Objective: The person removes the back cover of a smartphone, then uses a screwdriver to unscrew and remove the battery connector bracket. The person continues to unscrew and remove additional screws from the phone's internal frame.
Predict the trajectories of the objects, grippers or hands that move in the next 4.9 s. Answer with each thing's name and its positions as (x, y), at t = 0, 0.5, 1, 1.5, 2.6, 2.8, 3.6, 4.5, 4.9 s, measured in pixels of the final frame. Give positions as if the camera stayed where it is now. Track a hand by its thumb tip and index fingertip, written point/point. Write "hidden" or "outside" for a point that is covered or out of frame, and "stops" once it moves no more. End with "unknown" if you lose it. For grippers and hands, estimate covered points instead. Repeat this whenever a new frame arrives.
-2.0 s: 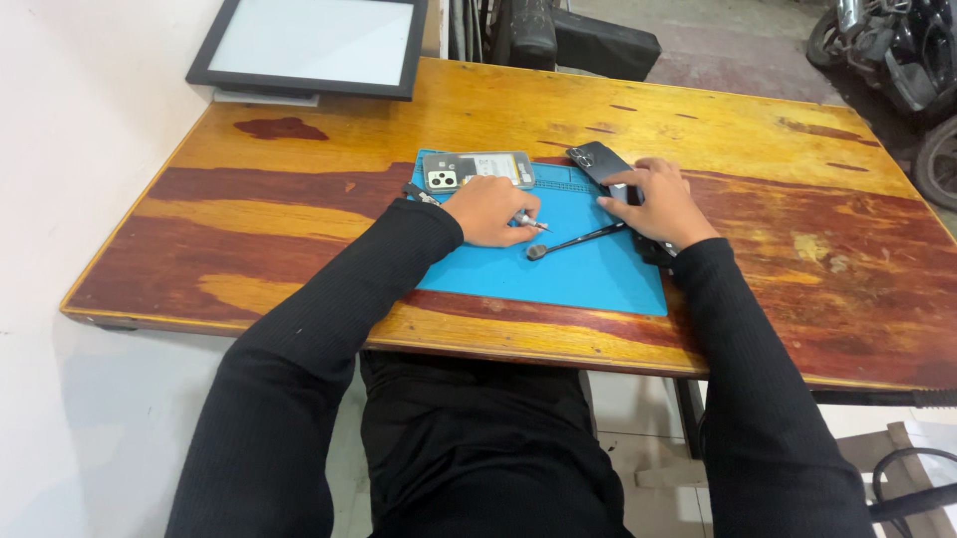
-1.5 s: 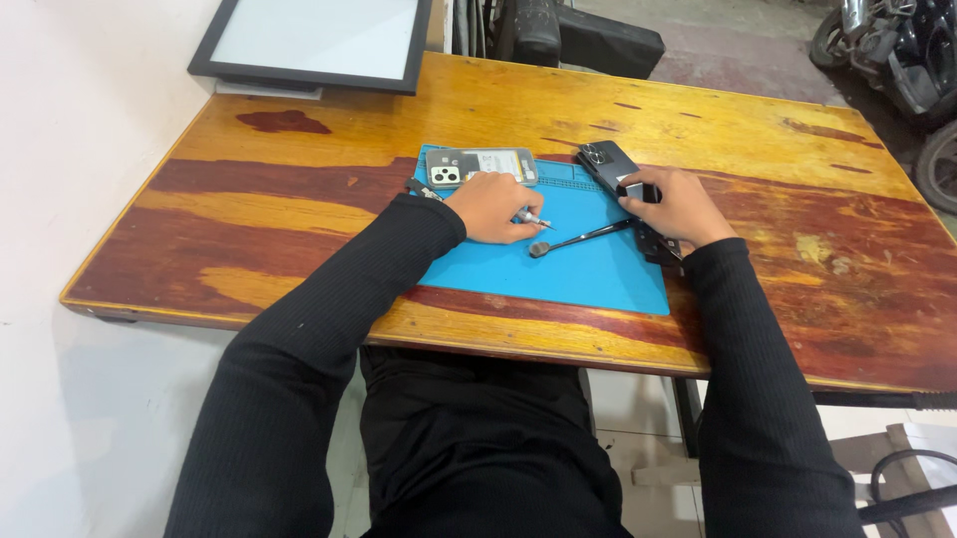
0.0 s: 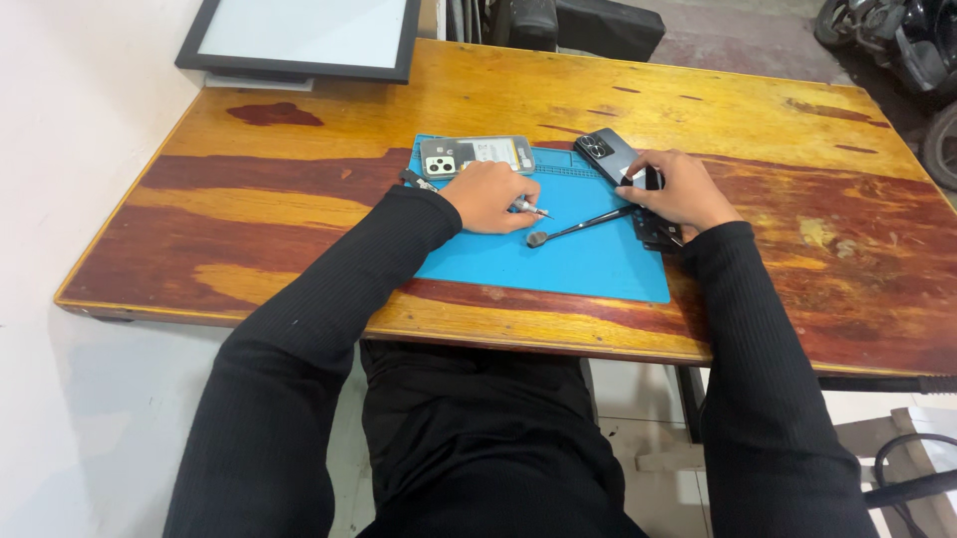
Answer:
dark phone back cover: (619, 161) (613, 158) (607, 155) (614, 153) (661, 165) (659, 165) (679, 178) (673, 179) (663, 179)
black smartphone body: (618, 167) (611, 163) (606, 161) (612, 159) (661, 171) (658, 171) (677, 184) (670, 183) (661, 184)
right hand: (624, 195)/(634, 180) (601, 178)/(620, 132) (597, 172)/(597, 146) (594, 171)/(596, 146) (648, 184)/(655, 144) (648, 187)/(654, 147) (659, 175)/(694, 148) (652, 181)/(660, 161) (660, 249)/(659, 222)

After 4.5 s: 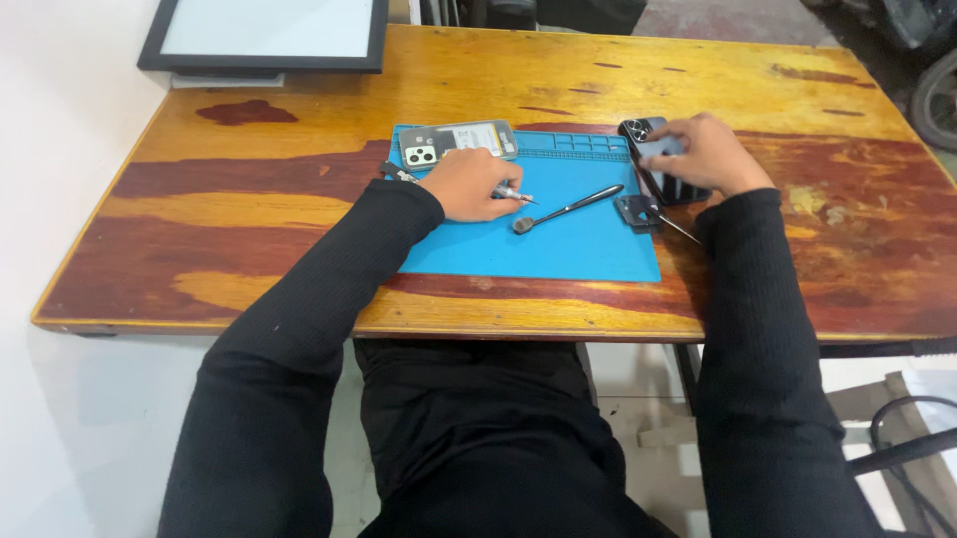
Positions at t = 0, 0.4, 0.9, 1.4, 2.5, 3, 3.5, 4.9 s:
dark phone back cover: (664, 158) (652, 159) (652, 159) (652, 159) (652, 159) (664, 166) (663, 178) (657, 187)
black smartphone body: (661, 163) (650, 165) (650, 165) (650, 165) (650, 165) (662, 172) (661, 186) (665, 188)
silver precision screwdriver: (507, 193) (509, 193) (438, 111) hidden hidden (444, 123) (440, 122) (431, 112)
thin metal pry tool: (679, 229) (679, 229) (679, 229) (679, 229) (687, 197) (665, 214) stops
left hand: (521, 206)/(509, 196) (526, 211)/(505, 195) (456, 115)/(439, 121) (386, 109)/(378, 119) (455, 112)/(445, 126) (468, 133)/(435, 136) (463, 136)/(433, 140) (456, 147)/(424, 124)
right hand: (643, 162)/(650, 140) (653, 231)/(651, 204) (641, 210)/(670, 208) (645, 197)/(664, 209) (659, 169)/(662, 162) (644, 169)/(664, 138) (646, 185)/(666, 158) (645, 231)/(643, 185)

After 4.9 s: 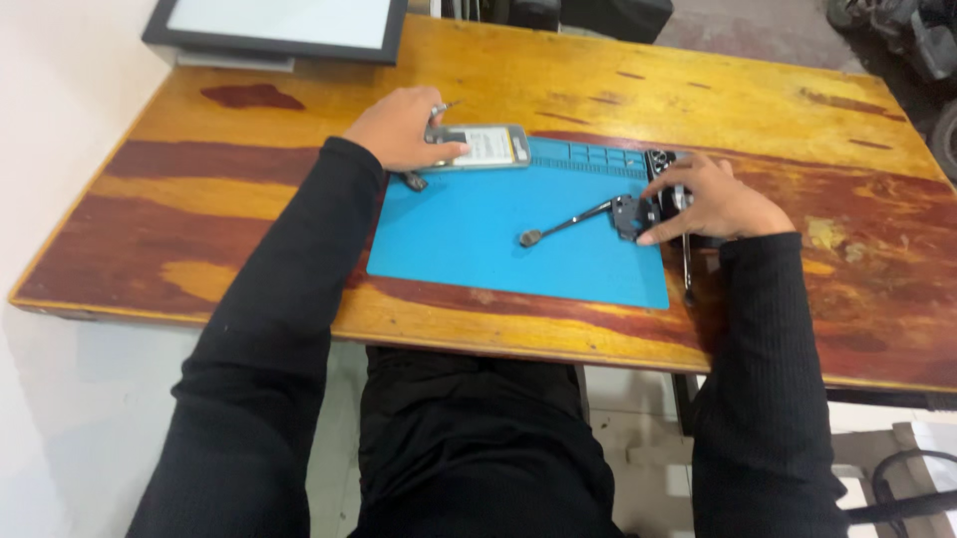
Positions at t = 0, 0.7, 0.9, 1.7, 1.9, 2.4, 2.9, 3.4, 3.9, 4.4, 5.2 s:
silver precision screwdriver: (438, 112) (534, 205) (524, 185) (504, 156) (501, 146) (530, 164) (607, 133) (632, 125) (638, 118) (617, 125) (585, 154)
black cleaning brush: (570, 221) (580, 212) (573, 206) (604, 170) (616, 170) (612, 235) stops
black motherboard cover plate: (634, 217) (673, 174) (672, 177) (667, 186) (665, 190) (659, 203) stops
silver phone with exposed battery: (476, 146) (476, 146) (476, 146) (476, 146) (476, 146) (476, 146) (459, 159) (460, 158) (499, 213) (520, 204) (530, 198)
clear phone case: (476, 146) (476, 146) (476, 146) (476, 146) (476, 146) (466, 154) (459, 159) (460, 158) (499, 213) (520, 204) (530, 201)
left hand: (462, 150)/(430, 124) (540, 240)/(519, 214) (528, 216)/(518, 197) (520, 157)/(512, 158) (519, 151)/(508, 169) (514, 156)/(530, 137) (456, 180)/(449, 130) (454, 186)/(446, 135) (482, 234)/(494, 181) (506, 230)/(512, 165) (525, 213)/(519, 163)
right hand: (649, 249)/(651, 201) (694, 170)/(695, 180) (687, 176)/(711, 182) (606, 182)/(620, 182) (613, 171)/(639, 168) (529, 180)/(526, 160) (603, 145)/(609, 146) (626, 135)/(631, 136) (631, 129)/(638, 133) (610, 132)/(619, 150) (561, 204)/(584, 186)

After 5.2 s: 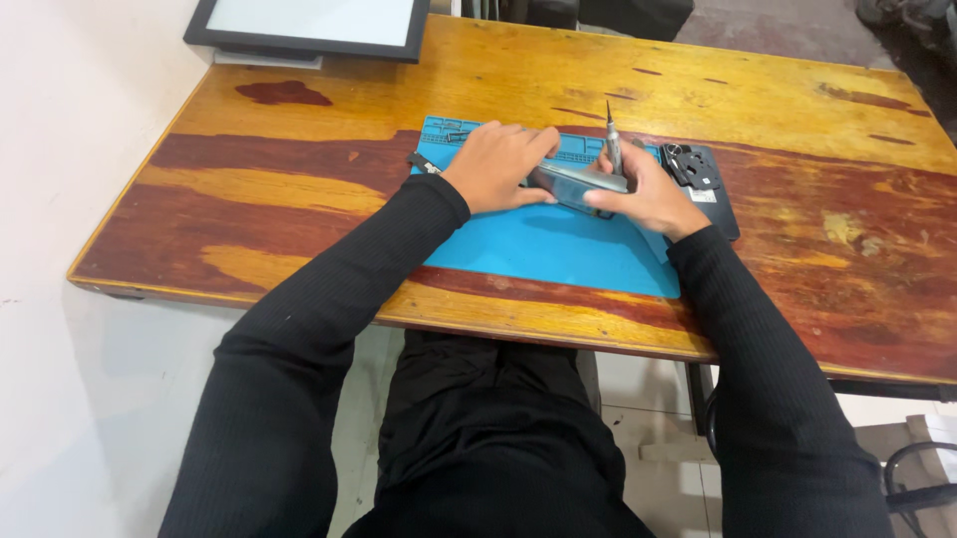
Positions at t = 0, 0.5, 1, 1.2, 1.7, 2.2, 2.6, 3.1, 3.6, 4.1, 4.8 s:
silver precision screwdriver: (613, 145) (599, 173) (545, 204) (545, 195) (565, 173) (583, 166) (593, 169) (614, 154) (629, 138) (632, 129) (629, 130)
silver phone with exposed battery: (565, 182) (562, 144) (520, 180) (521, 171) (528, 168) (529, 167) (537, 166) (567, 146) (586, 145) stops
clear phone case: (565, 185) (558, 146) hidden hidden hidden hidden (519, 197) (457, 129) (392, 154) stops
white camera lens cover: (445, 154) (445, 154) (445, 154) (445, 154) (445, 154) (445, 154) (445, 154) (445, 154) (445, 154) (514, 171) (463, 124)
left hand: (553, 203)/(547, 154) (538, 128)/(505, 126) (515, 124)/(533, 147) (509, 121)/(536, 146) (491, 118)/(539, 144) (496, 111)/(532, 137) (500, 117)/(527, 140) (439, 76)/(452, 93) (389, 115)/(381, 129) (517, 185)/(510, 159) (465, 115)/(474, 115)
right hand: (588, 194)/(611, 177) (575, 175)/(598, 182) (522, 233)/(549, 201) (522, 229)/(546, 189) (502, 238)/(551, 166) (524, 227)/(558, 163) (548, 209)/(572, 167) (579, 183)/(594, 158) (606, 179)/(576, 138) (622, 170)/(574, 141) (620, 169)/(574, 141)

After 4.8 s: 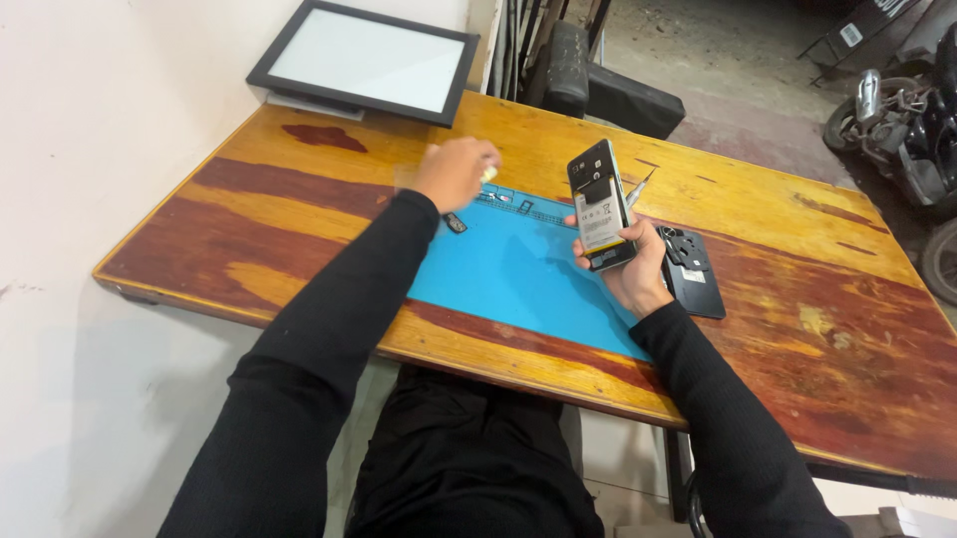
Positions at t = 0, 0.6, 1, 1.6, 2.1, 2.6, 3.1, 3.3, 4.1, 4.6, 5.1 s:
silver precision screwdriver: (636, 194) (626, 202) (602, 178) (575, 190) (596, 178) (595, 179) (594, 182) (591, 189) (565, 200) (576, 188) (599, 177)
silver phone with exposed battery: (601, 205) (583, 188) (558, 172) (529, 187) (557, 201) stops
white camera lens cover: (487, 172) (471, 179) (460, 184) stops
left hand: (488, 164)/(496, 165) (518, 166)/(490, 178) (549, 180)/(569, 197) (522, 179)/(550, 196) (541, 178)/(574, 209) stops
right hand: (625, 228)/(585, 198) (556, 232)/(606, 199) (537, 219)/(590, 182) (573, 195)/(579, 215) (592, 186)/(594, 203) (592, 186)/(592, 204) (589, 187)/(589, 199) (585, 191)/(583, 200) (573, 201)/(562, 234) (583, 190)/(577, 227) (605, 179)/(588, 206)

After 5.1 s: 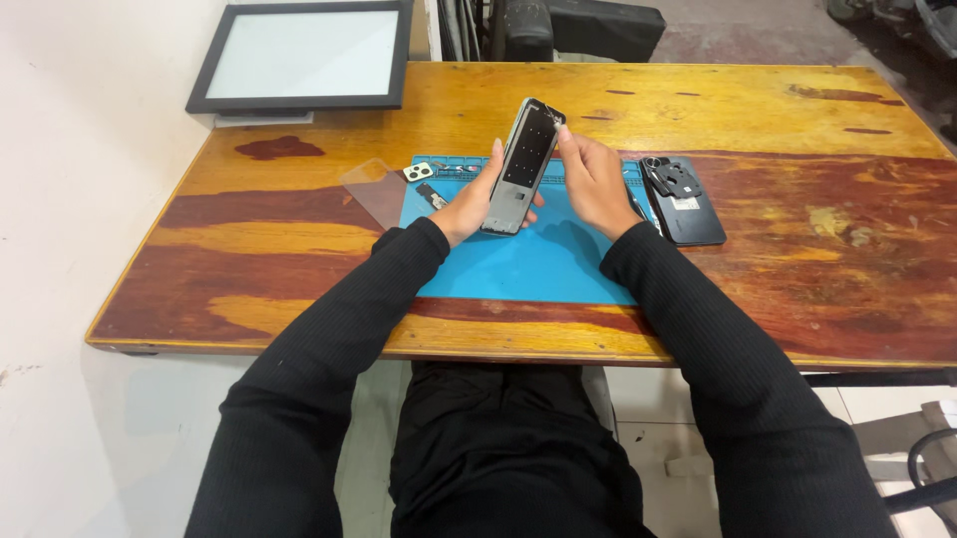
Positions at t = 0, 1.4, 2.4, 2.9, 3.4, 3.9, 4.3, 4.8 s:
silver precision screwdriver: (559, 129) (552, 125) (556, 121) (555, 120) (552, 121) (545, 124) (525, 169) (505, 198)
left hand: (495, 143)/(542, 167) (499, 142)/(540, 171) (494, 138)/(542, 166) (495, 139)/(543, 163) (498, 141)/(541, 169) (497, 140)/(537, 164) (487, 136)/(531, 167) (485, 134)/(524, 150)
right hand: (564, 129)/(557, 161) (555, 126)/(561, 162) (560, 122)/(551, 147) (561, 123)/(550, 153) (559, 123)/(558, 151) (548, 133)/(542, 116) (526, 171)/(513, 162) (513, 203)/(497, 197)

